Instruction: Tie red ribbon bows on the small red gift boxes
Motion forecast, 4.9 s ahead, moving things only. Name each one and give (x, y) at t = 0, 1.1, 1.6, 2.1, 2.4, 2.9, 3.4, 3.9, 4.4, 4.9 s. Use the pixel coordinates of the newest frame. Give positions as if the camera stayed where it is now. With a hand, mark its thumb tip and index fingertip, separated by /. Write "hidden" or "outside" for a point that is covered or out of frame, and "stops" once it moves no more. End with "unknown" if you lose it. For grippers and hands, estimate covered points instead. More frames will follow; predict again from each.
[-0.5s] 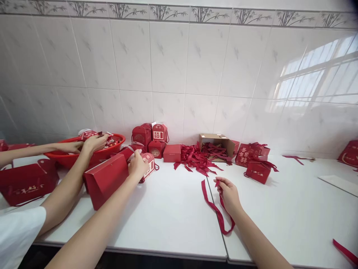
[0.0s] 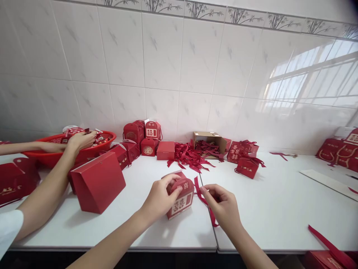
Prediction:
small red gift box with cord handles: (180, 197) (187, 207) (186, 210) (181, 207) (182, 213) (183, 213) (186, 215) (187, 211) stops
red satin ribbon: (209, 208) (196, 184) (193, 183) (240, 205) (201, 222) (203, 221) (207, 221) (170, 191) (196, 186) (187, 181)
left hand: (180, 187)/(182, 179) (188, 187)/(195, 184) (186, 181)/(193, 181) (172, 183)/(172, 181) (171, 183)/(169, 177) (173, 187)/(170, 179) (174, 188)/(174, 180) (155, 189)/(155, 196) (162, 169)/(167, 166) (141, 170)/(147, 165)
right hand: (202, 189)/(201, 193) (197, 187)/(195, 190) (190, 184)/(187, 181) (266, 187)/(267, 174) (184, 180)/(180, 184) (181, 183)/(177, 188) (178, 180)/(179, 180) (205, 202)/(213, 223) (216, 179)/(211, 182) (232, 177)/(229, 176)

